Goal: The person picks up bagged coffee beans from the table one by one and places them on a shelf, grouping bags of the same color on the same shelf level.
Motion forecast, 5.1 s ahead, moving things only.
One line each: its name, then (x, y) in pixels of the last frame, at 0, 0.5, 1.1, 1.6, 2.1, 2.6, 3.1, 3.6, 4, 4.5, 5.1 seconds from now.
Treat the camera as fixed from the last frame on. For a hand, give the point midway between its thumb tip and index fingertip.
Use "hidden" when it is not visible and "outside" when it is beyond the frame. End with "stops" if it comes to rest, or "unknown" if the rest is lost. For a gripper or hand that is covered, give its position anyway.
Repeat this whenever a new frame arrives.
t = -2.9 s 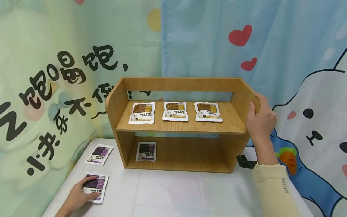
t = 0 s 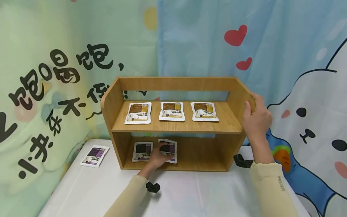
left hand: (182, 146) (184, 147) (185, 147) (184, 147) (185, 147) (185, 148) (159, 165) (121, 165) (111, 153) (114, 152) (116, 155)

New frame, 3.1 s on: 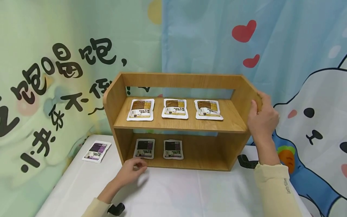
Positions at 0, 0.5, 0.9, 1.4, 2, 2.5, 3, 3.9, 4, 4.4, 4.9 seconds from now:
purple and white coffee bag: (97, 151) (97, 151) (97, 151) (99, 150) (97, 155) (99, 162) (109, 172) (163, 167) (168, 165) (183, 159) (194, 151)
left hand: (161, 162) (122, 161) (113, 150) (116, 148) (118, 152) (119, 158) (130, 168) (180, 163) (185, 161) (200, 154) (210, 147)

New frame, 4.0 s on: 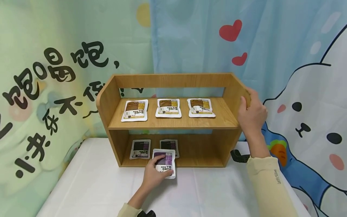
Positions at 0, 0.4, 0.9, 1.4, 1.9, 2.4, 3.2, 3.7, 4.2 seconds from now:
purple and white coffee bag: (164, 163) (179, 157) (190, 149) (193, 149) (199, 147) stops
left hand: (181, 159) (195, 152) (205, 145) (208, 146) (213, 143) (213, 145) (212, 145) (212, 148) (191, 169)

